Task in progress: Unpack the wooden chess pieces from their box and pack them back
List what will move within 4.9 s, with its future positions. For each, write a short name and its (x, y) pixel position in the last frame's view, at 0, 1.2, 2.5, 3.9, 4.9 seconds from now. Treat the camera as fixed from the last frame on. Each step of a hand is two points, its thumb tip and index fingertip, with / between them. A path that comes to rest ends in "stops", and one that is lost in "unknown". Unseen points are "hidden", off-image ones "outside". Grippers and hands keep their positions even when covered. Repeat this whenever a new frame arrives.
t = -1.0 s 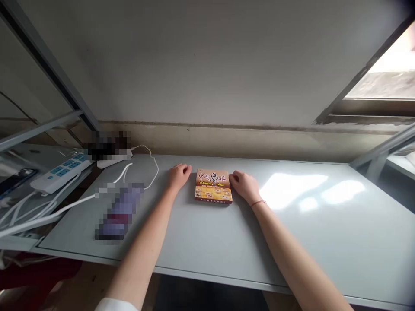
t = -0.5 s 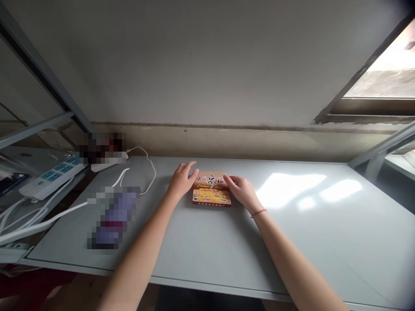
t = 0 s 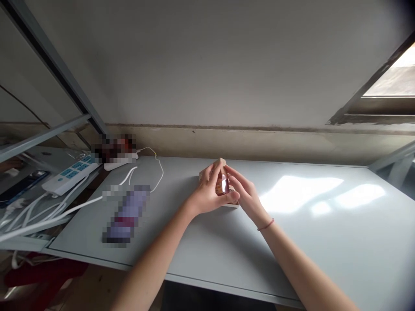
chess box lid: (214, 180) (177, 185) stops
chess box tray with pieces: (222, 194) (217, 189) (212, 191) stops
left hand: (233, 194)/(222, 163) (200, 181)/(203, 185) (201, 177)/(198, 178) (201, 171)/(201, 171) (217, 180)/(218, 170)
right hand: (231, 178)/(224, 167) (233, 187)/(228, 187) (228, 187)/(223, 186) (233, 182)/(228, 182) (229, 180)/(229, 174)

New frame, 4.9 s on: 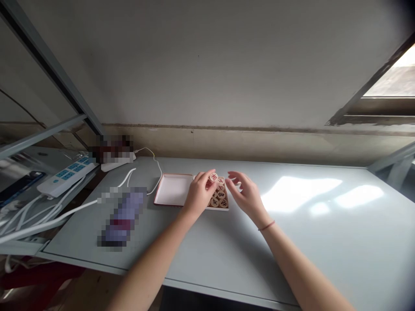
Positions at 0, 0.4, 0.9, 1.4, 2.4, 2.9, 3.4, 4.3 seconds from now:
pair of round wooden chess pieces: (213, 178) (222, 179) (240, 180) (241, 179) (239, 179) (237, 166) stops
left hand: (216, 182)/(217, 171) (221, 186)/(223, 175) (219, 186)/(223, 182) (216, 186)/(222, 184) (206, 179)/(211, 179) (197, 176)/(200, 176) (199, 178)/(201, 178) (207, 179)/(206, 181)
right hand: (227, 181)/(227, 175) (226, 182)/(224, 178) (239, 181)/(235, 175) (240, 183)/(237, 178) (240, 182)/(237, 178) (237, 170)/(235, 167) (236, 170)/(236, 165) (223, 179)/(224, 181)

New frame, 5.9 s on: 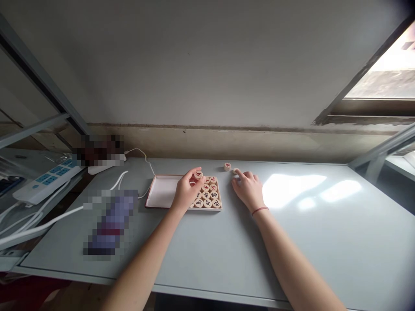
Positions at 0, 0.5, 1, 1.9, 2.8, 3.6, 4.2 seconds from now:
round wooden chess piece: (198, 175) (208, 181) (226, 167) (235, 167) stops
round wooden chess piece: hidden hidden hidden hidden (216, 180) (246, 170) (242, 171)
left hand: (204, 178)/(202, 170) (205, 185)/(211, 174) (210, 182)/(218, 176) (201, 183)/(208, 182) (207, 181)/(204, 183) (202, 177)/(204, 173) (205, 180)/(204, 171)
right hand: (237, 180)/(235, 172) (209, 188)/(207, 181) (231, 169)/(231, 166) (235, 172)/(234, 169) (217, 180)/(216, 177) (244, 172)/(243, 167) (243, 174)/(243, 166)

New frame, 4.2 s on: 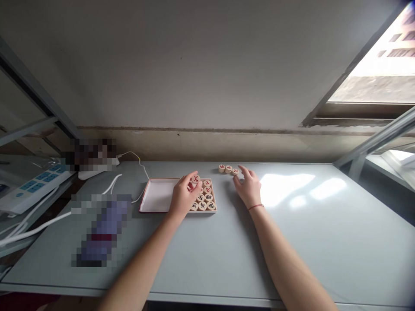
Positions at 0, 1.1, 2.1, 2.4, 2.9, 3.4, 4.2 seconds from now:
round wooden chess piece: (194, 181) (240, 172) (236, 170) stops
round wooden chess piece: hidden hidden hidden hidden hidden (216, 181) (248, 177)
round wooden chess piece: hidden hidden hidden hidden hidden (206, 179) (184, 178)
left hand: (199, 183)/(199, 173) (202, 188)/(206, 181) (202, 188)/(207, 185) (192, 184)/(195, 183) (206, 183)/(204, 188) (209, 181)/(208, 178) (191, 179)/(188, 171)
right hand: (236, 175)/(236, 168) (239, 175)/(239, 172) (237, 175)/(236, 171) (235, 173)/(233, 170) (213, 183)/(211, 180) (217, 181)/(213, 178) (248, 176)/(249, 175)

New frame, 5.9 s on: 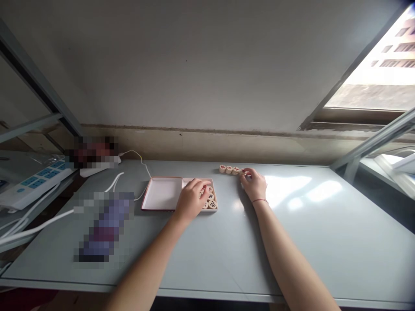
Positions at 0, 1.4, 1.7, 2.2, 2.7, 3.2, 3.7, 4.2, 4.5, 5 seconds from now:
round wooden chess piece: hidden hidden hidden (211, 195) (224, 184) (223, 184) (223, 184) (224, 185) (224, 183) (223, 179)
round wooden chess piece: hidden hidden hidden (192, 187) (184, 180) (200, 185) (226, 180) (225, 182) (225, 180) (224, 176)
left hand: (206, 187)/(211, 186) (186, 186)/(188, 189) (188, 189)/(189, 191) (200, 186)/(201, 181) (190, 181)/(189, 174) (201, 191)/(205, 179) (198, 190)/(204, 182) (198, 191)/(203, 188) stops
right hand: (243, 176)/(243, 172) (209, 185)/(208, 190) (208, 186)/(207, 190) (201, 191)/(199, 183) (223, 184)/(222, 182) (200, 191)/(198, 187) (224, 183)/(227, 182) (226, 183)/(227, 183) (225, 186)/(226, 185) (224, 181)/(223, 179)

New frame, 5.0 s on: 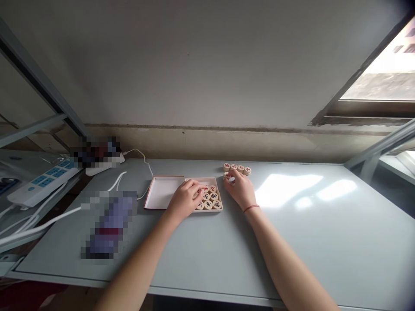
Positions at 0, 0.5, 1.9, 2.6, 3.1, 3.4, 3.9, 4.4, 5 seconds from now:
round wooden chess piece: hidden hidden hidden hidden (193, 189) (195, 182) (212, 183) (229, 175) (220, 182)
left hand: (201, 191)/(207, 189) (202, 192)/(207, 190) (192, 187)/(194, 190) (191, 189)/(195, 188) (192, 190)/(198, 190) (197, 184)/(202, 180) (194, 187)/(197, 186) (191, 192)/(192, 200) (196, 190)/(196, 194)
right hand: (227, 180)/(227, 178) (227, 178)/(227, 175) (212, 182)/(213, 185) (211, 183)/(212, 187) (212, 184)/(212, 187) (207, 188)/(208, 179) (211, 185)/(211, 181) (228, 176)/(228, 174) (220, 186)/(219, 181)

